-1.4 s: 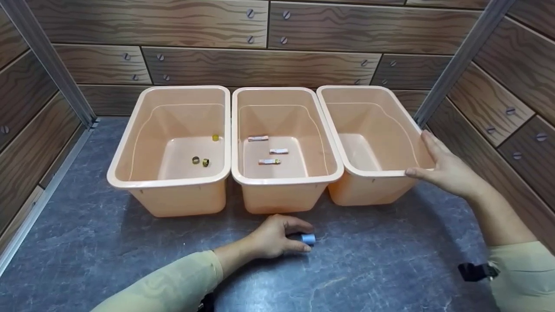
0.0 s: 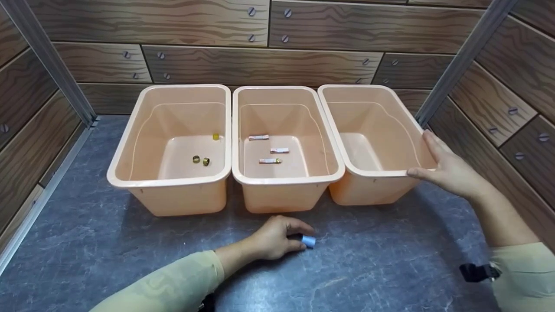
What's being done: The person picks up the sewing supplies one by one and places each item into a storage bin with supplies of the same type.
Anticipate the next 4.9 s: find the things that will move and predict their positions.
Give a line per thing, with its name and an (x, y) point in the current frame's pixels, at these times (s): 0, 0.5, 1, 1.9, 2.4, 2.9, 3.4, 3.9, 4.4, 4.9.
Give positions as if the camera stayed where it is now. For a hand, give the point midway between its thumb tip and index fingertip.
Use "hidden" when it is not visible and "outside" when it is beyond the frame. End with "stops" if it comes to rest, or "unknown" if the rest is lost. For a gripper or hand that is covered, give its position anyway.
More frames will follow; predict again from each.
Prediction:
light blue thread spool: (309, 241) (309, 242) (309, 241) (311, 236) (321, 236) (328, 229) (336, 222) (345, 209) (359, 191) (369, 165)
left hand: (318, 242) (319, 242) (318, 241) (320, 237) (328, 236) (336, 231) (343, 222) (352, 210) (365, 192) (374, 167)

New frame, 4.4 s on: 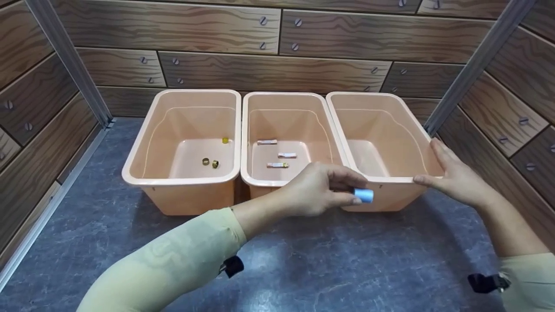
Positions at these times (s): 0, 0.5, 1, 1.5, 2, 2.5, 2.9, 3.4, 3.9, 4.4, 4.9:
light blue thread spool: (364, 196) (375, 171) (376, 153) (379, 140) (374, 132) (379, 127) (383, 130) (387, 131) hidden hidden hidden
left hand: (370, 197) (380, 173) (382, 155) (385, 142) (380, 134) (386, 128) (390, 131) (394, 132) (391, 134) (394, 129) (381, 121)

